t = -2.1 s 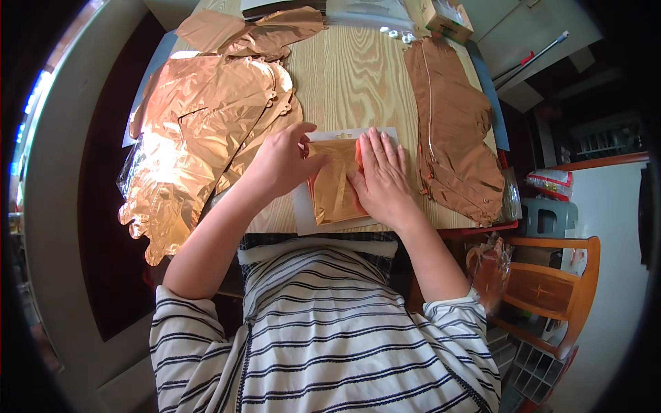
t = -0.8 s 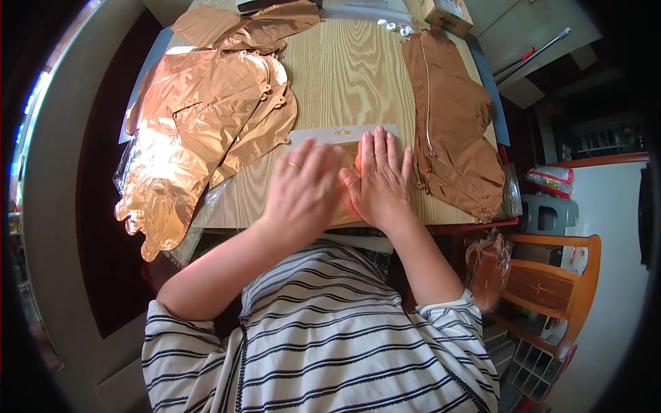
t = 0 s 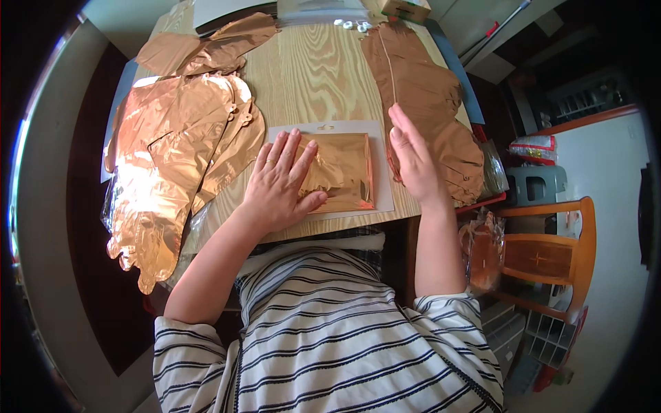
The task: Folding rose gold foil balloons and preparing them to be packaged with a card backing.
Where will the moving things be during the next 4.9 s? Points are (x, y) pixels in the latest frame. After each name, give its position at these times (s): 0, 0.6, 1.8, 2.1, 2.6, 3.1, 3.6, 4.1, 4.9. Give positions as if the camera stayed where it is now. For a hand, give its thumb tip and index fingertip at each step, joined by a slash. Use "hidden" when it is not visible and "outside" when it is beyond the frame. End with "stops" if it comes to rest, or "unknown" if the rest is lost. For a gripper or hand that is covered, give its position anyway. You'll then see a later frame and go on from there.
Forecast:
folded rose gold foil balloon: (329, 172) (322, 171) (326, 203) (333, 202) stops
white card backing: (329, 172) (323, 172) (327, 203) (332, 201) stops
left hand: (322, 193)/(311, 142) (318, 193)/(307, 140) (323, 227)/(302, 170) (324, 228)/(302, 170) (318, 208)/(300, 158) (313, 168)/(305, 170) (303, 173)/(296, 174) (300, 171)/(293, 173) (287, 175)/(301, 166)
right hand: (387, 130)/(389, 111) (328, 166)/(344, 124) (329, 183)/(328, 165) (343, 161)/(347, 154) (334, 168)/(337, 170) (338, 170)/(338, 171) (340, 171)/(343, 172) (358, 161)/(363, 167) (325, 172)/(329, 176)

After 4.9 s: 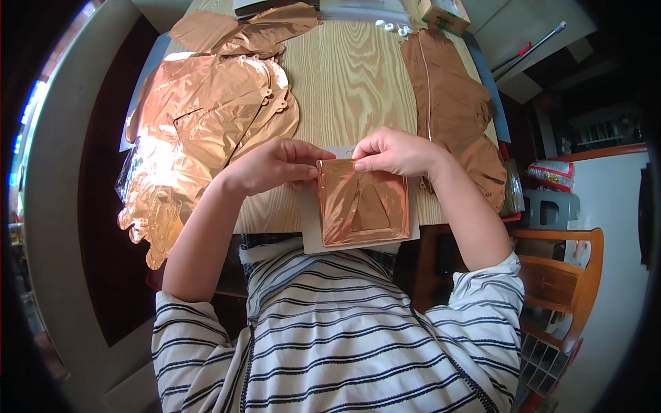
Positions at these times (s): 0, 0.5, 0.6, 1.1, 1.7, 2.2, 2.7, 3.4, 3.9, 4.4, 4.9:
folded rose gold foil balloon: (362, 202) (361, 200) (361, 201) (362, 199) (358, 195) (362, 187) (362, 187) (370, 187) (364, 186) stops
white card backing: (358, 199) (359, 199) (359, 200) (358, 199) (358, 190) (362, 187) (362, 186) (365, 187) (361, 183) stops
left hand: (318, 167)/(332, 160) (318, 163)/(324, 163) (319, 165)/(322, 168) (319, 162)/(318, 169) (319, 164)/(312, 146) (362, 201)/(364, 147) (362, 200)/(364, 148) (362, 202)/(364, 150) (362, 207)/(358, 148) (353, 228)/(356, 151) (375, 217)/(360, 139)
right hand: (355, 169)/(358, 173) (349, 166)/(349, 170) (348, 166)/(349, 170) (345, 166)/(348, 169) (363, 161)/(364, 161) (373, 148)/(375, 145) (368, 204)/(376, 162) (413, 204)/(423, 176) (364, 185)/(366, 146) unknown

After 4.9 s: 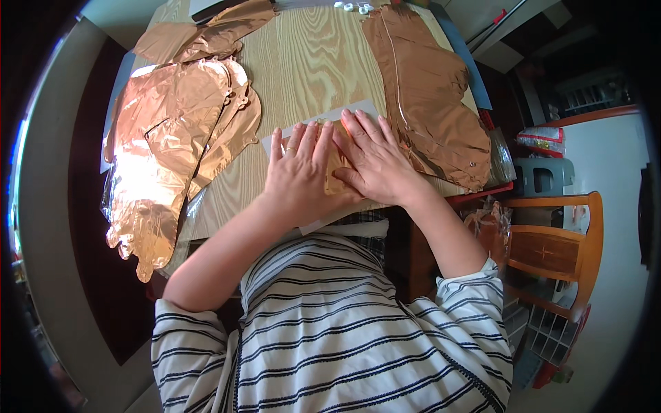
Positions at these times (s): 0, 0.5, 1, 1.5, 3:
folded rose gold foil balloon: (334, 173) (325, 172) (334, 167) (342, 169) (348, 196)
white card backing: (332, 168) (329, 168) (331, 166) (336, 167) (347, 192)
left hand: (352, 201)/(325, 123) (314, 223)/(314, 132) (347, 185)/(319, 129) (340, 190)/(318, 130) (305, 182)/(301, 132)
right hand: (335, 172)/(333, 128) (334, 173)/(330, 127) (356, 152)/(356, 118) (374, 208)/(357, 207) (365, 218)/(368, 216)

